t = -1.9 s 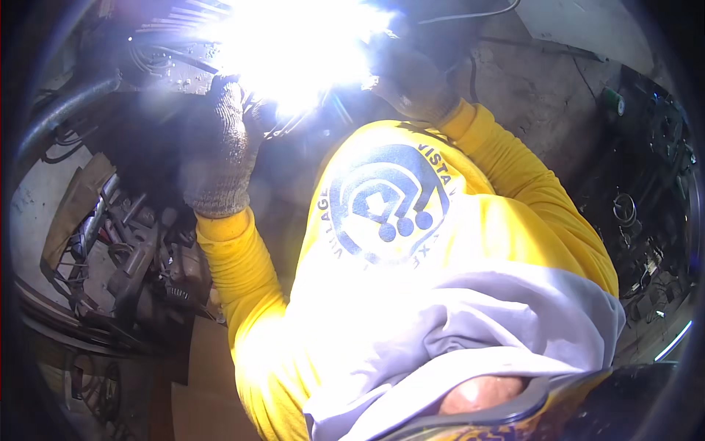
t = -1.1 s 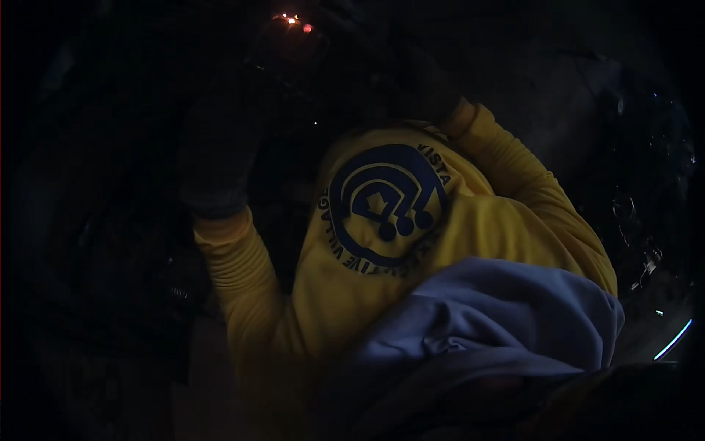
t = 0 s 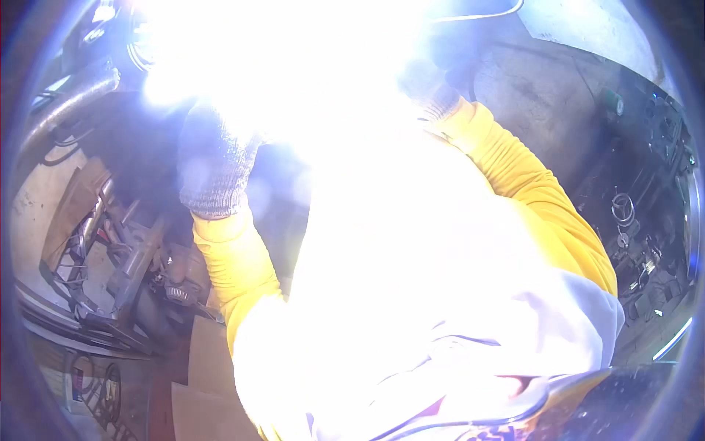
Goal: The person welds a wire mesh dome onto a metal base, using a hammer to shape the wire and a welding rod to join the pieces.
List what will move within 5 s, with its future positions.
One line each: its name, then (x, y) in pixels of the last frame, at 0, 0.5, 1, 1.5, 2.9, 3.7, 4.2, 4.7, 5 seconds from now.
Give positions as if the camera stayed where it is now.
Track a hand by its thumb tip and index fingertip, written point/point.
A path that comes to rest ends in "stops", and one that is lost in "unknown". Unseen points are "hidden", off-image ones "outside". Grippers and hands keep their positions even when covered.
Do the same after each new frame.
welding electrode holder: (356, 26) (352, 36) (356, 38) hidden (354, 39) stops
left hand: (260, 91)/(240, 82) (276, 91)/(244, 82) (278, 92)/(243, 85) (262, 90)/(240, 76) (272, 85)/(242, 82) (267, 89)/(239, 67) (273, 87)/(238, 68) (278, 85)/(241, 70) (272, 89)/(238, 63)
right hand: (364, 81)/(360, 48) (368, 83)/(374, 40) (367, 84)/(368, 37) (366, 86)/(364, 53) (362, 81)/(368, 39) (368, 80)/(376, 38) (364, 84)/(370, 42) (360, 83)/(364, 41) (360, 80)/(362, 45)

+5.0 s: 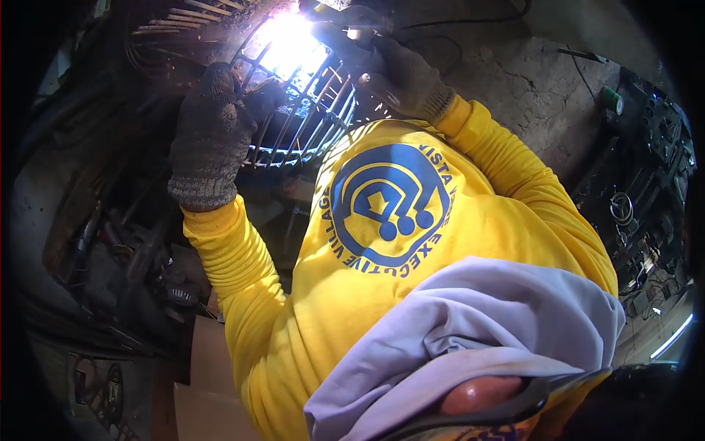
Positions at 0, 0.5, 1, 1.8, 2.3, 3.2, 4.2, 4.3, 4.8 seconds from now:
wire mesh dome: (295, 97) (291, 99) (288, 98) (290, 97) (291, 97) (275, 87) (177, 185) (149, 188) (142, 156)
welding electrode holder: (350, 44) (349, 40) (344, 39) (346, 41) (355, 33) (398, 26) (379, 44) (382, 49) (419, 67)
left hand: (271, 91)/(236, 65) (263, 88)/(232, 52) (267, 85)/(232, 72) (271, 89)/(237, 73) (262, 89)/(242, 53) (257, 104)/(220, 100) (156, 204)/(130, 214) (131, 220)/(106, 232) (128, 217)/(95, 221)
right hand: (358, 80)/(361, 45) (367, 83)/(365, 40) (360, 85)/(364, 42) (360, 78)/(358, 41) (368, 78)/(364, 47) (402, 67)/(407, 44) (397, 83)/(397, 53) (398, 87)/(399, 55) (425, 107)/(429, 72)

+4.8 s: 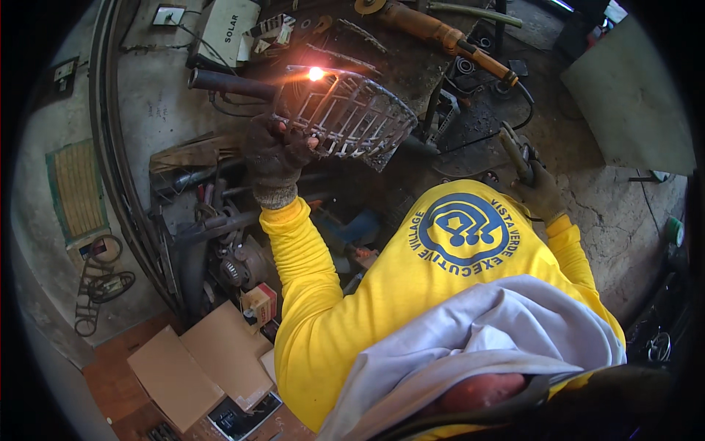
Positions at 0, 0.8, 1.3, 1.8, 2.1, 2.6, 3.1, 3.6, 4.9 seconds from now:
wire mesh dome: (344, 115) (368, 125) (329, 153) (331, 150) (326, 160) (354, 204) (396, 204) stops
welding electrode holder: (517, 154) (659, 105) (632, 57) (598, 15) outside hidden hidden hidden hidden
heavy hammer with pale handle: (468, 12) (468, 12) (468, 12) (468, 12) (468, 12) (468, 12) (444, 49) (456, 95) (360, 199)
left hand: (314, 137)/(282, 126) (339, 121)/(316, 101) (311, 153)/(296, 155) (314, 153)/(293, 153) (311, 168)/(292, 171) (334, 215)/(322, 219) (383, 214)/(374, 220) (378, 216)/(372, 214) (379, 212)/(375, 203)
right hand: (515, 185)/(523, 161) (630, 108)/(642, 109) unknown

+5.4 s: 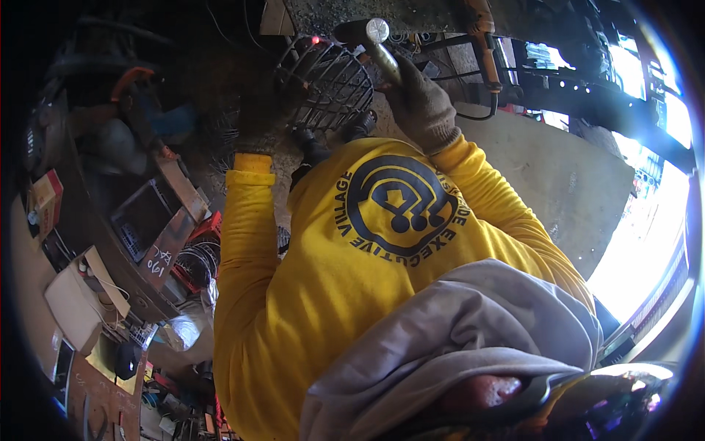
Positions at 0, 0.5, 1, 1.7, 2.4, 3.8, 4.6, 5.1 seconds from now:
wire mesh dome: (324, 84) (314, 81) (308, 82) (306, 80) (295, 75) (297, 74) (298, 74) (279, 78)
heavy hammer with pale handle: (378, 52) (375, 43) (356, 43) (357, 50) (374, 52) (376, 53) (360, 56) (382, 56)
left hand: (301, 81)/(288, 72) (292, 80)/(273, 70) (277, 75)/(270, 66) (269, 74)/(274, 72) (264, 68)/(255, 66) (259, 71)/(247, 62) (266, 72)/(251, 69) (242, 77)/(228, 70)
right hand: (382, 89)/(392, 59) (382, 81)/(394, 51) (368, 82)/(375, 50) (372, 87)/(380, 56) (381, 89)/(395, 57) (375, 90)/(387, 59) (370, 86)/(378, 56) (384, 93)/(395, 65)

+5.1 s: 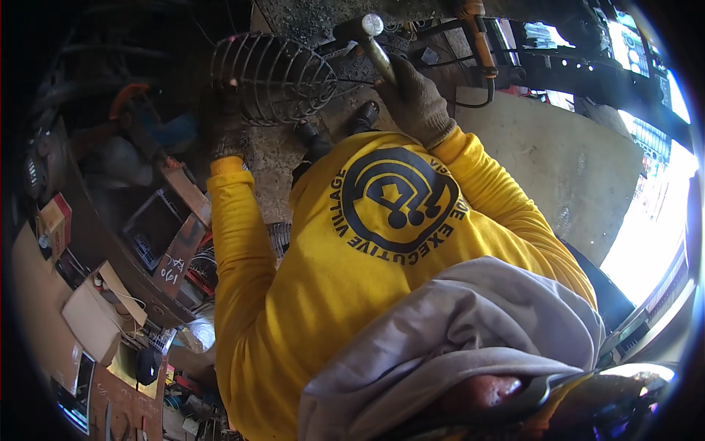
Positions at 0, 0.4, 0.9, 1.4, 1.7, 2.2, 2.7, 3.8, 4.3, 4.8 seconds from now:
wire mesh dome: (273, 78) (280, 76) (281, 75) (261, 77) (237, 89) (222, 112) (227, 102) (284, 99) (295, 82) (313, 78)
heavy hammer with pale handle: (372, 47) (341, 50) (346, 44) (519, 32) (482, 36) (513, 23) hidden (507, 15) stops
left hand: (236, 81)/(221, 75) (240, 75)/(227, 72) (241, 75)/(226, 71) (215, 82)/(195, 74) (189, 101)/(157, 90) (176, 127)/(162, 120) (182, 112)/(155, 113) (257, 102)/(234, 112) (281, 75)/(252, 78) (292, 67)/(264, 75)
right hand: (378, 85)/(386, 55) (362, 84)/(364, 49) (360, 75)/(366, 44) (497, 40)/(496, 39) (458, 60)/(462, 46) (495, 28)/(502, 19) (487, 3)/outside unknown

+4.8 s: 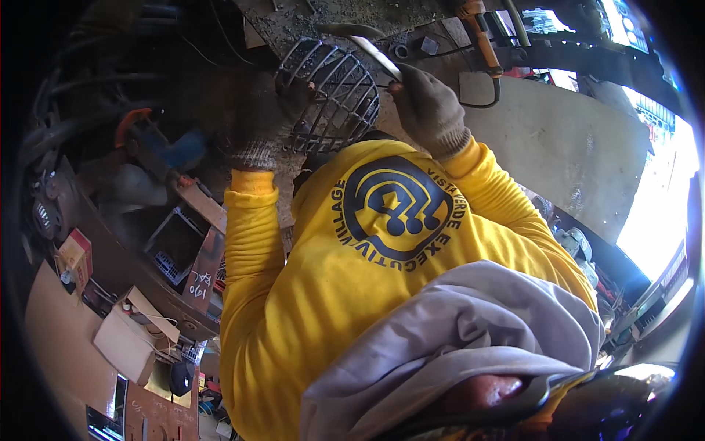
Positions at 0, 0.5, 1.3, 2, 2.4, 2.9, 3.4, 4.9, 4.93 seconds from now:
wire mesh dome: (328, 95) (333, 94) (320, 78) (326, 90) (311, 96) (310, 104) (311, 92) (328, 92) (327, 90)
chipping hammer with shiny handle: (369, 49) (365, 49) (414, 33) (416, 57) (406, 55) (408, 53) (404, 48) (373, 42) (360, 50)
left hand: (305, 85)/(276, 95) (303, 78)/(283, 80) (306, 87)/(271, 85) (317, 111)/(251, 102) (295, 111)/(245, 101) (292, 129)/(238, 104) (297, 88)/(255, 98) (301, 88)/(285, 81) (303, 88)/(287, 81)
right hand: (388, 88)/(394, 71) (391, 88)/(392, 66) (420, 73)/(422, 65) (418, 91)/(418, 83) (414, 90)/(415, 81) (415, 86)/(414, 77) (414, 82)/(412, 73) (394, 82)/(398, 54) (391, 84)/(393, 56)

